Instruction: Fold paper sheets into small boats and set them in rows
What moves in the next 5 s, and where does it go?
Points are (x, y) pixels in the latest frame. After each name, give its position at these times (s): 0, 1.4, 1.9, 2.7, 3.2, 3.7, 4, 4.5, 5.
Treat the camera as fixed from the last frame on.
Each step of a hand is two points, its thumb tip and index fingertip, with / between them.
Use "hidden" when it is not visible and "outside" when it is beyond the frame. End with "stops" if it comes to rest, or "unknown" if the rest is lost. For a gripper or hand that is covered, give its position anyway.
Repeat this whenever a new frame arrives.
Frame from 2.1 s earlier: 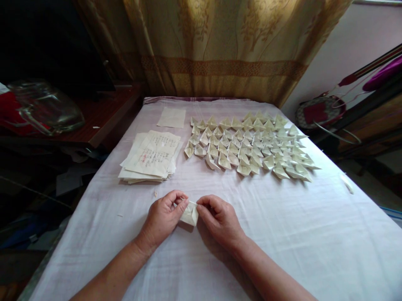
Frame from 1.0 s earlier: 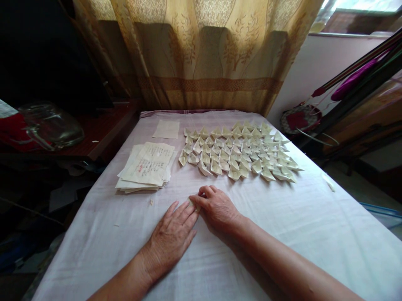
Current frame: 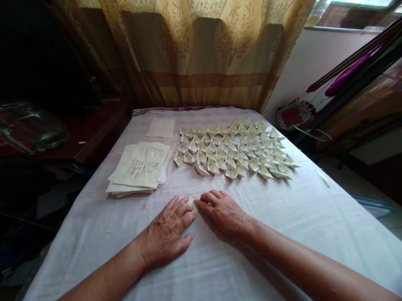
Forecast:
small cream paper folded into a boat: (192, 204) (190, 206) (191, 207) (191, 211) (191, 210) (190, 214) stops
left hand: (190, 232)/(197, 218) (181, 236)/(193, 216) (188, 229)/(189, 214) (189, 221)/(191, 215) (189, 219)/(187, 218) (183, 211)/(181, 214) (183, 208)/(180, 213) (182, 209)/(179, 211) (179, 209)/(181, 210)
right hand: (202, 212)/(194, 204) (197, 218)/(193, 218) (196, 219)/(190, 211) (199, 218)/(192, 215) (195, 217)/(193, 217) (197, 209)/(199, 214) (197, 206)/(200, 212) (198, 206)/(200, 212) (196, 209)/(192, 210)

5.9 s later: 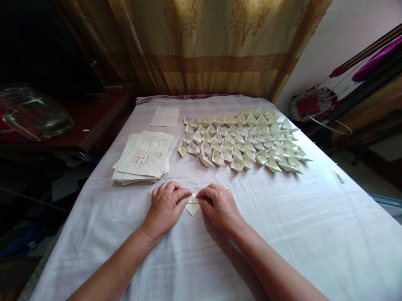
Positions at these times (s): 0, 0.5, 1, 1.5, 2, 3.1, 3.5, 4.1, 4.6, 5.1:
small cream paper folded into a boat: (192, 204) (195, 205) (203, 195) (195, 203) (192, 206) (189, 207) (188, 208) (188, 207) (190, 206) (194, 205)
left hand: (186, 198)/(192, 195) (195, 199)/(196, 197) (200, 190)/(197, 192) (188, 206)/(192, 209) (186, 211)/(184, 214) (186, 205)/(182, 206) (182, 207)/(181, 208) (182, 206)/(181, 207) (186, 205)/(183, 207) (185, 205)/(187, 203)
right hand: (202, 199)/(198, 200) (206, 195)/(203, 197) (202, 202)/(201, 190) (197, 204)/(199, 208) (200, 209)/(199, 212) (196, 207)/(189, 204) (195, 208)/(189, 204) (194, 205)/(194, 206) (192, 207)/(194, 204) (208, 206)/(205, 207)

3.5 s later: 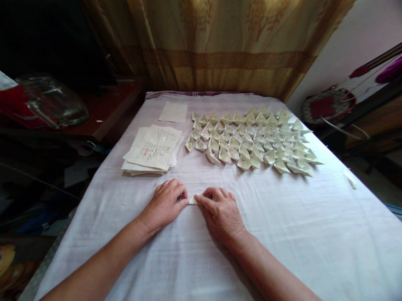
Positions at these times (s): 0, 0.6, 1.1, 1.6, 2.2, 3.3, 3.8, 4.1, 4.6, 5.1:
small cream paper folded into a boat: (192, 201) (192, 201) (194, 199) (199, 199) (199, 198) (195, 169) stops
left hand: (186, 200)/(186, 201) (186, 199)/(186, 200) (191, 199)/(187, 200) (189, 199)/(191, 197) (193, 200)/(198, 195) (190, 171)/(191, 168) stops
right hand: (199, 202)/(193, 198) (198, 199)/(199, 200) (196, 200)/(198, 198) (212, 201)/(209, 202) (206, 200)/(204, 201) (200, 171)/(198, 168) (202, 171)/(200, 168) (201, 171)/(199, 168) stops

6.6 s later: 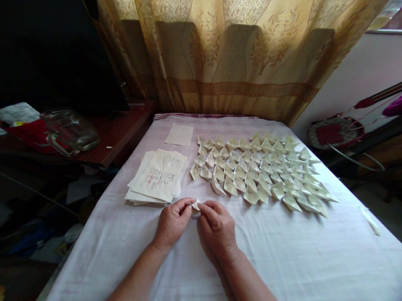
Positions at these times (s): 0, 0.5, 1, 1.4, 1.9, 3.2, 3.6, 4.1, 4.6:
small cream paper folded into a boat: (196, 206) (194, 204) (199, 211) (201, 211) (200, 212) (197, 214) stops
left hand: (188, 206)/(195, 201) (195, 208)/(194, 200) (196, 213)/(197, 202) (201, 217)/(200, 214) (201, 218)/(199, 217) (195, 207)/(194, 218) (197, 207)/(195, 214) (201, 215)/(199, 218) (200, 214)/(194, 217)
right hand: (205, 212)/(195, 205) (204, 213)/(194, 206) (205, 207)/(201, 209) (207, 205)/(203, 210) (205, 207)/(202, 208) (203, 208)/(200, 211) (204, 216)/(206, 225) (205, 210)/(206, 218) (201, 215)/(204, 222)

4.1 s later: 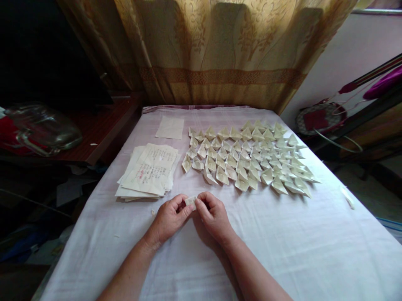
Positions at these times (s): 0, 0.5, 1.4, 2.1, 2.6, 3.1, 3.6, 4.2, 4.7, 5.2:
left hand: (193, 206)/(191, 209) (192, 205)/(187, 208) (190, 203)/(190, 204) (183, 195)/(182, 196) (184, 204)/(185, 198) (190, 206)/(190, 210) (191, 203)/(188, 206) (190, 202)/(189, 203) (185, 207)/(186, 207) (184, 208)/(181, 208)
right hand: (196, 201)/(198, 208) (193, 206)/(196, 212) (193, 204)/(190, 205) (203, 194)/(201, 199) (206, 198)/(202, 196) (205, 199)/(202, 202) (204, 200)/(200, 200) (200, 200)/(200, 201) (198, 201)/(201, 201) (200, 197)/(202, 200)

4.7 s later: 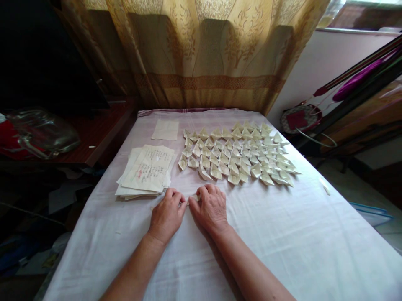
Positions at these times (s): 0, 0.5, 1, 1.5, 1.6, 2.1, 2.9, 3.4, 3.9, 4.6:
small cream paper folded into a boat: (192, 199) (188, 200) (189, 199) (194, 201) (195, 202) (195, 197) (193, 203) (194, 206) (195, 197) (198, 187)
left hand: (183, 202)/(183, 202) (182, 204)/(179, 204) (181, 203)/(179, 199) (183, 203)/(188, 202) (184, 203)/(189, 202) (194, 207)/(191, 199) (189, 205)/(193, 207) (188, 207)/(190, 211) (188, 200)/(188, 196) (188, 200)/(189, 195)
right hand: (194, 196)/(197, 196) (197, 192)/(198, 195) (198, 199)/(198, 190) (201, 201)/(200, 202) (202, 202)/(199, 198) (200, 200)/(198, 204) (199, 204)/(197, 208) (201, 203)/(199, 206) (204, 197)/(202, 194) (203, 197)/(198, 197)

